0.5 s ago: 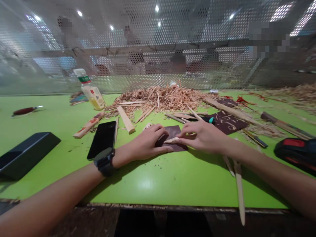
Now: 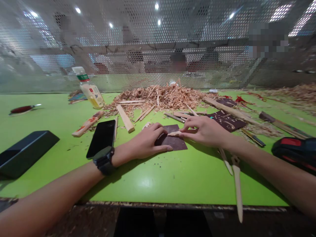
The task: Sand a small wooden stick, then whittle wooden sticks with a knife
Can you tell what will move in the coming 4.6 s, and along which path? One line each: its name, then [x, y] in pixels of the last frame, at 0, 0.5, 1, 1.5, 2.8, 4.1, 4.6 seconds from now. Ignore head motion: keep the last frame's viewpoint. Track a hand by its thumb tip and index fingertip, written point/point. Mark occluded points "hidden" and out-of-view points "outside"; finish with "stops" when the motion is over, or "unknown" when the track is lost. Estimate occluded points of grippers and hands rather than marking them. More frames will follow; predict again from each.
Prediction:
small pointed wooden stick: [176, 134] [173, 138] [171, 140] [178, 131] [179, 132] [174, 142] [178, 134]

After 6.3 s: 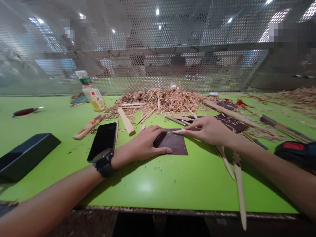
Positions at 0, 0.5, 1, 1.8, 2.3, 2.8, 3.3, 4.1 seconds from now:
small pointed wooden stick: [181, 132] [181, 131] [177, 135] [179, 135] [172, 144] [170, 146] [177, 136] [185, 133]
small dark brown sandpaper square: [170, 142] [172, 142] [172, 143] [173, 146] [173, 147] [173, 148] [174, 148] [176, 145]
left hand: [174, 153]/[169, 134] [175, 152]/[170, 132] [175, 153]/[170, 134] [174, 157]/[173, 133] [175, 157]/[174, 135] [174, 157]/[177, 138] [174, 157]/[176, 136] [169, 148]/[164, 128]
right hand: [180, 135]/[181, 135] [181, 132]/[180, 132] [179, 137]/[176, 137] [179, 137]/[177, 136] [176, 143]/[172, 143] [175, 145]/[169, 145] [178, 138]/[175, 137] [186, 132]/[189, 133]

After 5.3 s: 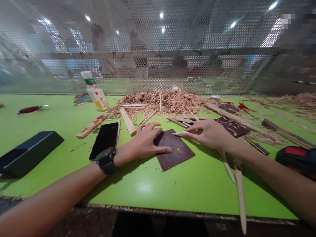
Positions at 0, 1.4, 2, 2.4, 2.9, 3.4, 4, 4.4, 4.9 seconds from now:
small pointed wooden stick: [181, 134] [177, 139] [173, 142] [174, 141] [180, 133] [179, 134] [174, 142] [174, 142] [178, 136]
small dark brown sandpaper square: [172, 149] [167, 152] [167, 151] [167, 149] [168, 145] [168, 144] [160, 143] stops
left hand: [173, 153]/[166, 134] [174, 158]/[165, 137] [174, 157]/[166, 138] [175, 154]/[164, 138] [174, 153]/[166, 136] [174, 155]/[170, 134] [174, 156]/[165, 140] [174, 158]/[168, 140] [173, 153]/[171, 136]
right hand: [180, 136]/[181, 137] [179, 140]/[176, 139] [178, 142]/[175, 142] [178, 142]/[176, 141] [180, 137]/[179, 136] [179, 137]/[179, 136] [177, 142]/[175, 142] [177, 143]/[176, 143] [180, 138]/[179, 139]

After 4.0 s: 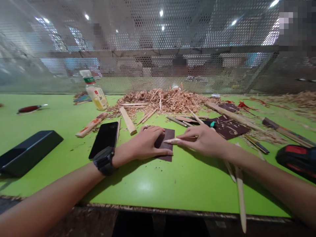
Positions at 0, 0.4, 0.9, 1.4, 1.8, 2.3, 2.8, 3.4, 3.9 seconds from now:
small pointed wooden stick: [173, 141] [173, 142] [178, 135] [178, 135] [175, 139] [174, 141] [171, 145] [180, 132] [180, 132]
small dark brown sandpaper square: [160, 143] [160, 143] [160, 141] [158, 138] [156, 136] [156, 136] [157, 137] [159, 138] [160, 139]
left hand: [174, 156]/[165, 140] [173, 157]/[168, 139] [173, 152]/[170, 135] [163, 138]/[167, 132] [161, 136]/[166, 131] [161, 136]/[165, 132] [161, 138]/[166, 133] [163, 141]/[169, 133] [163, 140]/[170, 134]
right hand: [177, 141]/[175, 141] [177, 142]/[175, 143] [180, 137]/[179, 138] [180, 137]/[178, 136] [179, 141]/[176, 140] [177, 143]/[174, 142] [177, 145]/[173, 144] [181, 135]/[181, 135] [182, 134]/[181, 133]

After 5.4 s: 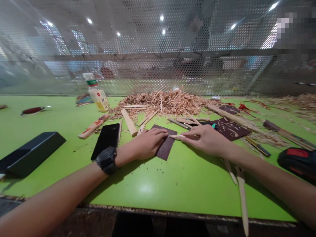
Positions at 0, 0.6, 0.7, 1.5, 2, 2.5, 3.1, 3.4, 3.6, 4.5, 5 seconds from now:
small pointed wooden stick: [178, 137] [176, 140] [182, 133] [172, 149] [172, 149] [174, 144] [180, 134] [181, 134] [171, 144] [176, 141] [179, 136]
small dark brown sandpaper square: [161, 140] [160, 139] [160, 140] [160, 140] [160, 140] [161, 141] [162, 142] [163, 142] [164, 142] [170, 136] [164, 143]
left hand: [164, 141]/[169, 135] [164, 141]/[168, 135] [164, 141]/[168, 134] [164, 141]/[167, 136] [163, 141]/[167, 135] [162, 140]/[166, 135] [158, 140]/[166, 135] [157, 140]/[166, 135] [158, 140]/[166, 136] [157, 139]/[165, 134] [167, 141]/[161, 137]
right hand: [180, 138]/[177, 137] [180, 141]/[178, 140] [183, 135]/[182, 135] [176, 151]/[172, 150] [177, 150]/[173, 149] [178, 145]/[175, 145] [182, 136]/[180, 135] [182, 138]/[180, 135] [178, 145]/[173, 141] [182, 140]/[179, 137] [182, 138]/[181, 137]

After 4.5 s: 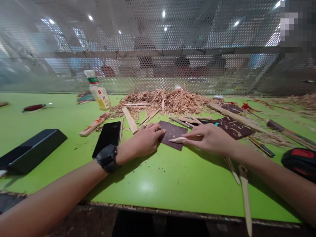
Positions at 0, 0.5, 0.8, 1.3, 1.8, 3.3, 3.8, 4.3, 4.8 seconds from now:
small pointed wooden stick: [178, 140] [181, 135] [182, 133] [174, 145] [178, 140] [185, 133] [183, 133] [179, 139] [176, 141]
small dark brown sandpaper square: [171, 135] [165, 142] [161, 141] [164, 143] [163, 141] [162, 140] [161, 141] [161, 141] [164, 144]
left hand: [159, 138]/[166, 133] [168, 140]/[162, 135] [172, 140]/[169, 137] [173, 150]/[168, 137] [176, 154]/[171, 134] [175, 154]/[169, 132] [174, 154]/[169, 133] [171, 144]/[169, 133] [173, 144]/[171, 138]
right hand: [183, 139]/[180, 136] [184, 137]/[182, 136] [185, 134]/[184, 133] [179, 145]/[175, 145] [182, 140]/[180, 141] [186, 135]/[185, 133] [185, 136]/[183, 135] [183, 140]/[181, 139] [180, 143]/[177, 143]

